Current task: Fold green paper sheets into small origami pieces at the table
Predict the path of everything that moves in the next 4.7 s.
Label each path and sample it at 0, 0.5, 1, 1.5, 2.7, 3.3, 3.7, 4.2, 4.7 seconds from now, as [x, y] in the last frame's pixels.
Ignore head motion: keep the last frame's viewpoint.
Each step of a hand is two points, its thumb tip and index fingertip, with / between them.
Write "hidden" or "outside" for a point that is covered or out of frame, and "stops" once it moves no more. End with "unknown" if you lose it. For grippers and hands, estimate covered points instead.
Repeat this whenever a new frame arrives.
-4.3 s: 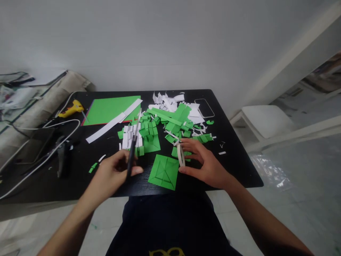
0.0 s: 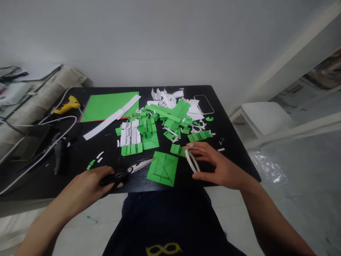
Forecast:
green pleated paper strip: [178, 151] [178, 151] [178, 151] [178, 151] [180, 151] [170, 160] [165, 163] [165, 166] [165, 167]
black-handled scissors: [126, 172] [122, 170] [122, 168] [123, 167] [114, 172] stops
thin white tape roll: [192, 161] [206, 159] stops
small white tape piece: [186, 148] [197, 143] [176, 148] [173, 149] [156, 162] [153, 143] [156, 144] [165, 159] [165, 158]
left hand: [117, 180]/[113, 180] [112, 176]/[110, 172] [115, 176]/[109, 171] [117, 174]/[110, 169] [154, 164]/[153, 172] [160, 158]/[153, 150] [164, 158]/[154, 149] [160, 160]/[160, 165] [160, 159]/[161, 164]
right hand: [193, 176]/[187, 145] [196, 163]/[194, 143] [181, 176]/[174, 148] [177, 178]/[170, 149] [180, 154]/[175, 146] [177, 155]/[172, 153] [165, 165]/[165, 162] [165, 160]/[163, 159] [165, 161]/[162, 161]

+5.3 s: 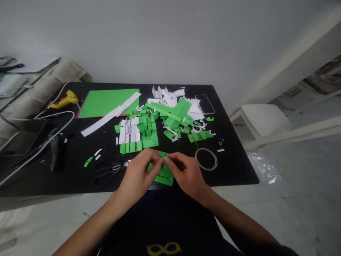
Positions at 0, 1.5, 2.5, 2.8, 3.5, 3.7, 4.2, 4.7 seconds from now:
black-handled scissors: [115, 169] [123, 166] [129, 153] [135, 148] [145, 150] [138, 154] [143, 162] [144, 162]
thin white tape roll: [206, 159] [199, 157] [179, 157] [178, 163] [174, 159] [174, 162] stops
left hand: [161, 160]/[159, 166] [108, 171]/[108, 165] [123, 171]/[122, 164] [134, 167]/[132, 165] [145, 167]/[137, 167] [137, 170]/[128, 166] [128, 171]/[129, 172] [128, 169]/[130, 171]
right hand: [165, 160]/[163, 163] [195, 165]/[191, 145] [175, 172]/[174, 143] [176, 163]/[172, 147] [172, 170]/[169, 142] [172, 172]/[168, 143] [174, 170]/[167, 144] [174, 171]/[165, 146]

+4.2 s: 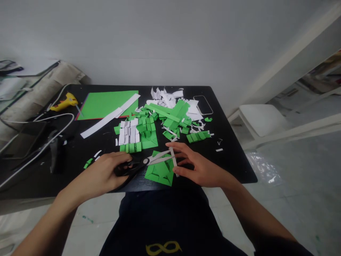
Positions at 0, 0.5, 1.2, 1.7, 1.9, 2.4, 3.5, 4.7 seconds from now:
green pleated paper strip: [161, 166] [161, 166] [161, 166] [161, 166] [161, 166] [161, 166] [162, 159] [161, 164]
black-handled scissors: [143, 163] [144, 163] [123, 166] [116, 168] [118, 168] [111, 169] stops
thin white tape roll: [174, 161] [175, 162] [192, 165] [198, 161] stops
small white tape piece: [157, 157] [157, 157] [157, 157] [157, 157] [157, 157] [157, 157] hidden [168, 171]
small white tape piece: hidden hidden [182, 156] [174, 158] [165, 160] [155, 166] [138, 153] [156, 158]
left hand: [128, 171]/[129, 173] [128, 170]/[130, 172] [115, 176]/[110, 174] [104, 174]/[104, 169] [106, 176]/[106, 170] [151, 168]/[151, 176] [146, 165]/[139, 158] [152, 162]/[154, 166]
right hand: [174, 170]/[166, 144] [173, 171]/[164, 146] [191, 176]/[180, 158] [180, 172]/[170, 155] [173, 181]/[162, 156] [160, 193]/[151, 161] [164, 157]/[169, 155] [160, 161]/[159, 154]

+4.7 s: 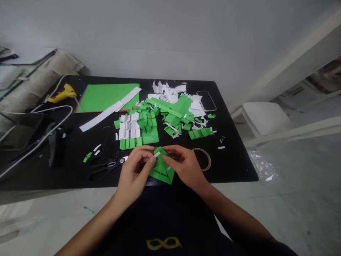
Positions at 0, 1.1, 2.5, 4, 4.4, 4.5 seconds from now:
small white tape piece: [168, 168] [165, 172] [168, 176] [168, 174] stops
left hand: [153, 158]/[155, 162] [155, 157]/[156, 161] [157, 161]/[157, 163] [158, 161]/[157, 162] stops
right hand: [161, 157]/[160, 150] [158, 160]/[159, 154] [162, 158]/[162, 159] [162, 156]/[162, 158] [164, 155]/[164, 156] [164, 154]/[165, 154]

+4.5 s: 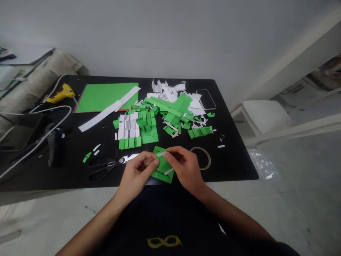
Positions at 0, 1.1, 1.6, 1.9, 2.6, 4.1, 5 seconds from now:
green pleated paper strip: [165, 164] [161, 165] [161, 165] [162, 166] [161, 165] [156, 155] [159, 155]
small white tape piece: [169, 171] hidden hidden hidden hidden [149, 148] hidden
small white tape piece: [161, 154] [160, 159] hidden hidden hidden [162, 166] hidden
left hand: [159, 160]/[157, 162] [158, 163]/[159, 167] [158, 163]/[158, 167] [158, 163]/[158, 167] [158, 163]/[157, 167] [160, 167]/[159, 171] [157, 163]/[157, 169]
right hand: [164, 153]/[164, 153] [164, 160]/[157, 160] [164, 160]/[158, 161] [164, 160]/[159, 161] [165, 159]/[163, 162] [160, 161]/[166, 155] [166, 160]/[160, 162]

